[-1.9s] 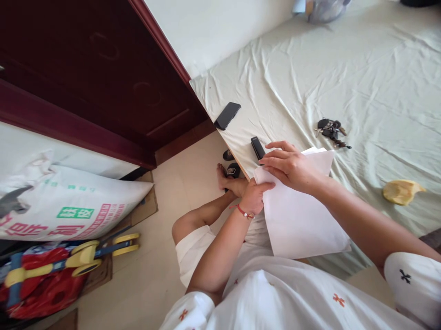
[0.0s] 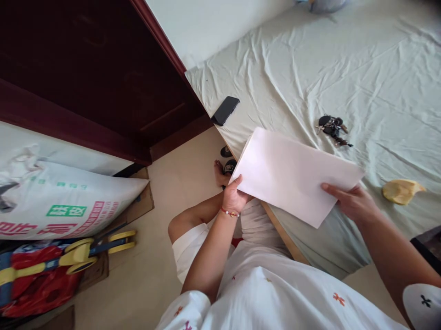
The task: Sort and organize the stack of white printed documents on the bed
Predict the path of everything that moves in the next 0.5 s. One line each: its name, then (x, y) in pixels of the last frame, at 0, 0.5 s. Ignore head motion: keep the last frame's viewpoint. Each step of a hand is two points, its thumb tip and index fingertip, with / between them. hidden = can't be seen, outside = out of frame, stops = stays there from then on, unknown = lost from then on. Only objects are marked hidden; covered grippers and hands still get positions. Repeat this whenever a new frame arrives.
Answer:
stack of white paper documents: (293, 176) (315, 183)
left hand: (245, 173)/(244, 166) (263, 181)/(265, 171)
right hand: (322, 185)/(324, 178) (342, 188)/(336, 179)

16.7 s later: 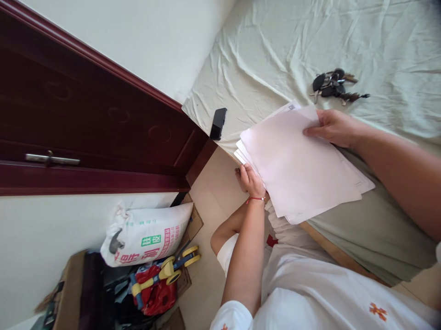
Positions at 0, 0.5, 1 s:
right hand: (301, 135)/(300, 129) (301, 132)/(299, 130) (306, 124)/(303, 122)

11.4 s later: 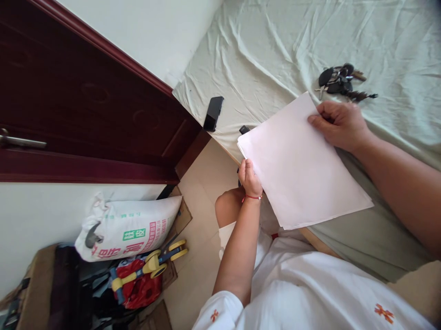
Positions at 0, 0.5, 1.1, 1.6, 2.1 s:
stack of white paper documents: (302, 167) (302, 169) (305, 174) (304, 196) (318, 204)
left hand: (248, 158)/(254, 169) (249, 158)/(254, 169) (251, 160)/(254, 156) (255, 174)/(260, 168) (268, 178)/(273, 175)
right hand: (308, 120)/(320, 124) (308, 125)/(309, 117) (301, 133)/(301, 132) (301, 126)/(290, 120) (275, 149)/(273, 153)

